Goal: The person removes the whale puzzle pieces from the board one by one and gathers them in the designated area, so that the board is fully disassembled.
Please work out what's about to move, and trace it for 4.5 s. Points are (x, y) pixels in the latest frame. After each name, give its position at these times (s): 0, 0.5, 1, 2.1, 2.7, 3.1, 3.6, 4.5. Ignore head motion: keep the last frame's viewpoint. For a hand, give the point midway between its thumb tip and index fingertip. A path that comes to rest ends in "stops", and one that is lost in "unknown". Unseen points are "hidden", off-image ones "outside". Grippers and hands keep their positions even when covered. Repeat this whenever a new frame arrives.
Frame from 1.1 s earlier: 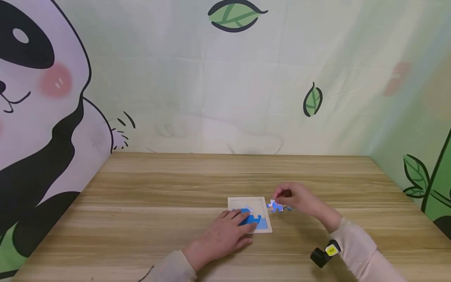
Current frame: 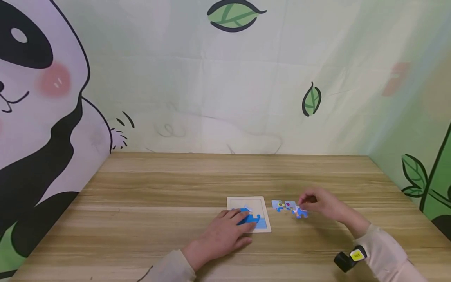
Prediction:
blue and white whale-tail puzzle piece: (300, 212) (309, 216) (312, 220) stops
right hand: (291, 201) (298, 204) (300, 208) (299, 206) (293, 197) (287, 192) (275, 191) (248, 200)

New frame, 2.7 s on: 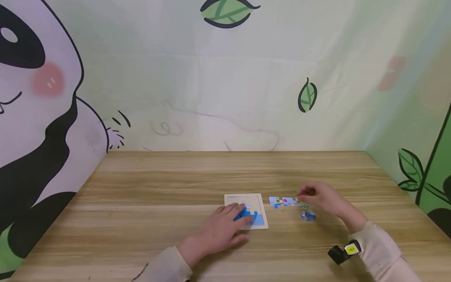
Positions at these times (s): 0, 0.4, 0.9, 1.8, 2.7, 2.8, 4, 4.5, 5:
blue cross-shaped puzzle piece: (245, 210) (245, 210) (245, 210) (245, 210) (243, 210) (242, 211) (246, 207) (251, 202) (261, 198)
right hand: (290, 193) (283, 189) (271, 188) (245, 197) (240, 201) (241, 200) (243, 194) (247, 190) (256, 186)

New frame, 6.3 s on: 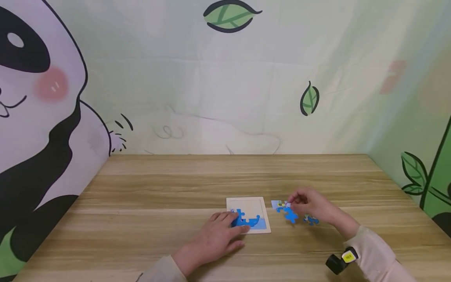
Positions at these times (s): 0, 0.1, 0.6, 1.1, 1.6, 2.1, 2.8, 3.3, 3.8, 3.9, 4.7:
right hand: (282, 200) (283, 201) (287, 203) (286, 206) (285, 206) (281, 197) (265, 196) (256, 198) (245, 200) (243, 201) (236, 206)

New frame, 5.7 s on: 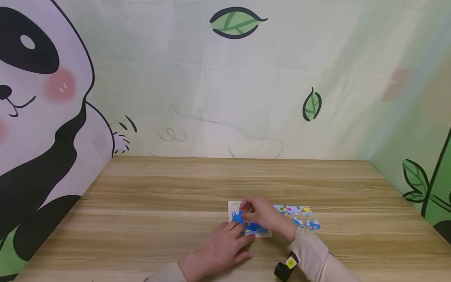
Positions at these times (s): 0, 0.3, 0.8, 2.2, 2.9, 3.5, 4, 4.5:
blue whale-head puzzle piece: (238, 217) (238, 217) (240, 214) (268, 210) (276, 217) (282, 223) stops
right hand: (237, 208) (237, 208) (239, 205) (264, 199) (272, 205) (277, 210) stops

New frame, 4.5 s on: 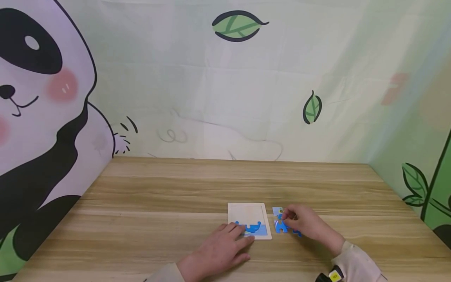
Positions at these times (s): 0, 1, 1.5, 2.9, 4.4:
right hand: (275, 215) (273, 211) (269, 210) (256, 218) (258, 215)

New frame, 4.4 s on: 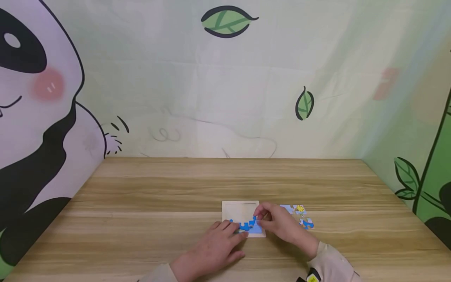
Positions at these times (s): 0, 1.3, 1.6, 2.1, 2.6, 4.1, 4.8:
light blue corner puzzle piece: (256, 226) (265, 217) (269, 215) (278, 213) (289, 220) (312, 238) (313, 239)
right hand: (251, 213) (259, 204) (262, 202) (271, 200) (281, 205) (299, 223) (301, 225)

